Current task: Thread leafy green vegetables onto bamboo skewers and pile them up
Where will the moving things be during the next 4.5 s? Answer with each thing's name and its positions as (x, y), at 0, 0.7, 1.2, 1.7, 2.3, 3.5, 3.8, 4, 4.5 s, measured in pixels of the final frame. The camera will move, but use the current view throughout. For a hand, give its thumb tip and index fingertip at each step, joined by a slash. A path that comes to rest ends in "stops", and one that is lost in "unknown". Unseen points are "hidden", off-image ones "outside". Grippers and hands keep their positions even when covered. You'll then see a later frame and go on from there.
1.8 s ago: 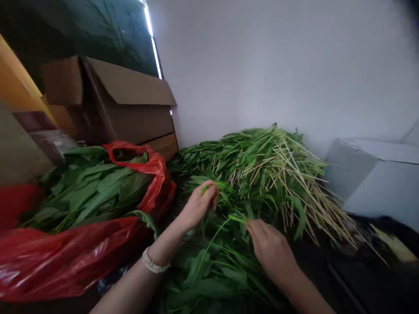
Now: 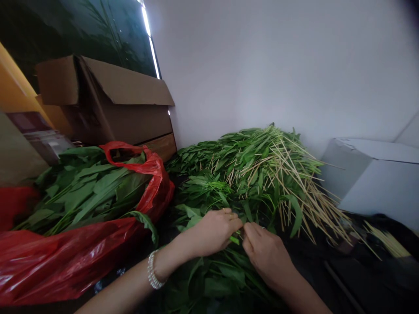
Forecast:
leafy green stalk: (234, 238) (198, 170) (193, 185) hidden hidden hidden hidden hidden hidden
long leafy green stalk: hidden hidden hidden hidden (231, 235) (218, 187) (224, 185) (224, 185) (227, 183)
left hand: (237, 235)/(238, 236) (209, 135)/(210, 139) (234, 198)/(230, 178) (222, 179)/(226, 163) (209, 219)/(216, 216) (217, 201)/(225, 206) (204, 211)/(208, 196) (201, 201)/(208, 195) (210, 200)/(211, 198)
right hand: (249, 233)/(246, 242) (250, 220)/(249, 233) (242, 230)/(242, 244) (255, 223)/(245, 210) (261, 243)/(258, 242) (223, 171)/(218, 171) (245, 163)/(239, 160) (244, 164)/(236, 161) (240, 165)/(234, 163)

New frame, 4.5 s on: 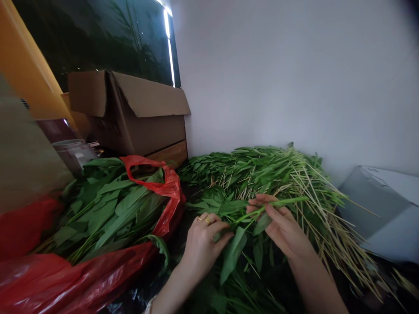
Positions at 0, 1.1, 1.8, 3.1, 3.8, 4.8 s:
long leafy green stalk: (250, 218) (248, 222) (240, 221) (242, 222) (244, 221) (249, 216)
left hand: (230, 233)/(231, 229) (216, 212)/(216, 212) (222, 225)/(227, 229) (228, 226)/(228, 232) (221, 202)/(221, 202) (208, 205)/(207, 215)
right hand: (267, 203)/(259, 197) (261, 222)/(252, 220) (250, 221)/(244, 219) (253, 213)/(250, 216) (262, 218)/(255, 216) (264, 213)/(258, 211)

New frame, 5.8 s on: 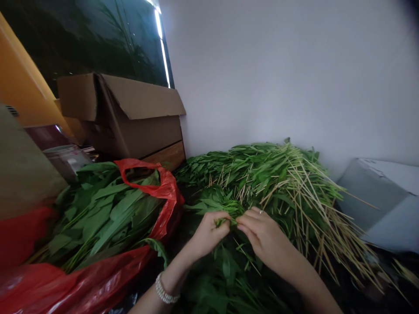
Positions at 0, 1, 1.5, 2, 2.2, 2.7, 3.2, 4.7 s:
long leafy green stalk: (232, 222) (260, 212) hidden hidden hidden hidden hidden hidden
bamboo skewer with greens: (247, 257) (247, 257) (247, 257) (247, 257) (253, 254) (275, 231) (262, 224) (251, 223)
leafy green sprig: hidden hidden hidden hidden hidden (229, 207) (230, 196) (233, 211)
left hand: (228, 222)/(228, 229) (225, 188)/(234, 182) unknown
right hand: (241, 226)/(240, 237) (268, 219)/(263, 216) (261, 225)/(255, 222) (257, 258)/(255, 260) (267, 265)/(260, 266) (279, 247)/(279, 251) (265, 233)/(260, 236) (263, 243)/(256, 237)

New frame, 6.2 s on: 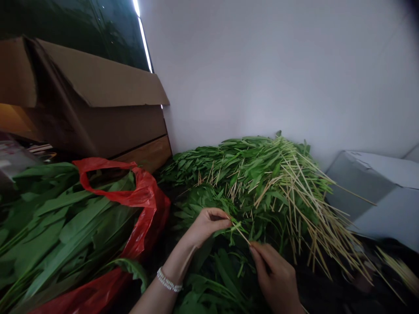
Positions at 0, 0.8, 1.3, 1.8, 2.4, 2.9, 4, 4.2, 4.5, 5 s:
bamboo skewer with greens: (247, 241) (240, 255) (248, 243) (252, 235) stops
leafy green sprig: hidden hidden (221, 196) (230, 213) (229, 211) (230, 212) (230, 213) (230, 213) (232, 214) (233, 218)
left hand: (233, 223)/(231, 220) (235, 239)/(240, 224) (223, 212)/(224, 211) (229, 213)/(233, 208) (227, 212)/(228, 209) (229, 213)/(229, 210) (229, 213)/(230, 214) (230, 213)/(230, 215) (231, 215)/(233, 218) (232, 216)/(237, 222)
right hand: (256, 251)/(247, 246) (247, 259)/(240, 255) (256, 254)/(248, 249) (262, 249)/(253, 241) stops

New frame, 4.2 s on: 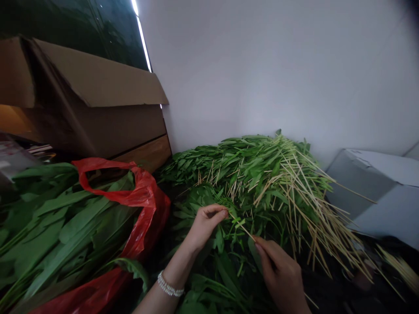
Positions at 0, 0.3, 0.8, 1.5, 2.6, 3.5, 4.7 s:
bamboo skewer with greens: (251, 235) (251, 237) (251, 236) (237, 269) (251, 239) stops
leafy green sprig: hidden hidden hidden hidden (224, 213) (228, 214) (236, 224)
left hand: (229, 212)/(230, 214) (231, 214)/(232, 217) (231, 215)/(236, 221) (232, 240)/(237, 238) (224, 212)/(225, 209) (228, 214)/(227, 212) (238, 222)/(235, 221)
right hand: (261, 249)/(251, 240) (260, 249)/(250, 242) (260, 248)/(251, 240) (245, 267)/(239, 275) (259, 250)/(251, 246) (260, 248)/(252, 242) (258, 249)/(249, 243)

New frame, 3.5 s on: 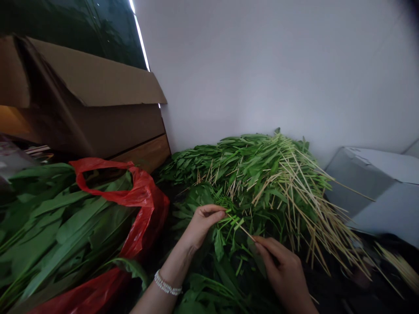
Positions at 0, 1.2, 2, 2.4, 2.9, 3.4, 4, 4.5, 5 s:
bamboo skewer with greens: (250, 236) (249, 238) (246, 266) (242, 271) (252, 233) (250, 235) (249, 235) (247, 238) (247, 241)
leafy green sprig: (227, 213) (235, 223) hidden hidden hidden hidden hidden hidden hidden
leafy green sprig: hidden hidden hidden (242, 251) (226, 207) (229, 210) (231, 215) (231, 221) (231, 224)
left hand: (226, 214)/(225, 212) (236, 221)/(233, 220) (244, 236)/(246, 233) (247, 257)/(248, 254) (225, 209)/(228, 208) (228, 212)/(229, 210) (232, 217)/(231, 216) (238, 228)/(239, 224) (240, 234)/(239, 227)
right hand: (259, 247)/(250, 241) (257, 248)/(247, 242) (256, 268)/(255, 279) (250, 273)/(248, 282) (263, 248)/(253, 239) (260, 249)/(250, 238) (259, 250)/(250, 238) (256, 251)/(247, 238) (256, 252)/(246, 241)

